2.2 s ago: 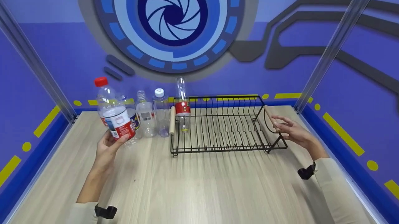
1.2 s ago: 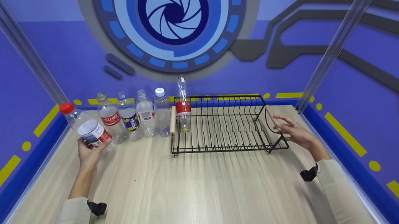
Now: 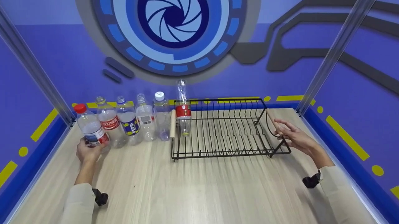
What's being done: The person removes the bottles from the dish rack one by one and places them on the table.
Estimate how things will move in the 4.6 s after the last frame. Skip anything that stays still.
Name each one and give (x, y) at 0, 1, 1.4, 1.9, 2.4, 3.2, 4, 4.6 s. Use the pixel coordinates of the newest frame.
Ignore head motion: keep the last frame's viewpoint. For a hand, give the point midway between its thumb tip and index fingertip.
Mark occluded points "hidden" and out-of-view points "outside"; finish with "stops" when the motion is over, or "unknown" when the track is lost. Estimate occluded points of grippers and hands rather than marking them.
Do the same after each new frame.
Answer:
left hand: (101, 143) (106, 146) (129, 139) (166, 143) (176, 148) stops
right hand: (278, 126) (278, 126) (278, 125) (279, 125) (279, 125) (275, 116) (229, 111) (202, 117)

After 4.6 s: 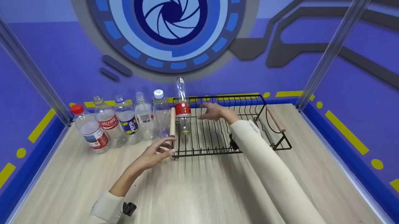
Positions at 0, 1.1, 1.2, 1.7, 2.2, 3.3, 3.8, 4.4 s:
clear bottle with red label and yellow neck ring: (182, 105) (183, 105) (183, 105) (184, 104) (204, 93) (206, 163) (212, 165) (213, 157)
right hand: (202, 114) (187, 116) (186, 117) (191, 111) (212, 103) (228, 155) (235, 159) (234, 154)

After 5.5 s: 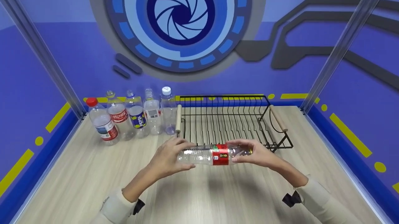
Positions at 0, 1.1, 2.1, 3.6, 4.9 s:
clear bottle with red label and yellow neck ring: (212, 154) (187, 134) (164, 123) (95, 127) (75, 124)
left hand: (198, 159) (175, 144) (158, 140) (112, 139) (88, 134)
right hand: (232, 155) (276, 123) (281, 125) stops

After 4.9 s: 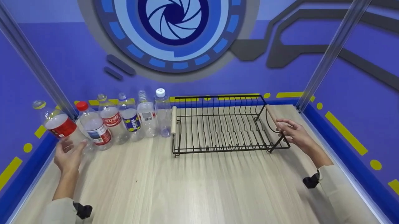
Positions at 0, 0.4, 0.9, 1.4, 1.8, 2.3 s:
clear bottle with red label and yellow neck ring: (65, 129) (70, 130) (73, 130) stops
left hand: (80, 140) (81, 142) (84, 142) (86, 142) (83, 142) (80, 149)

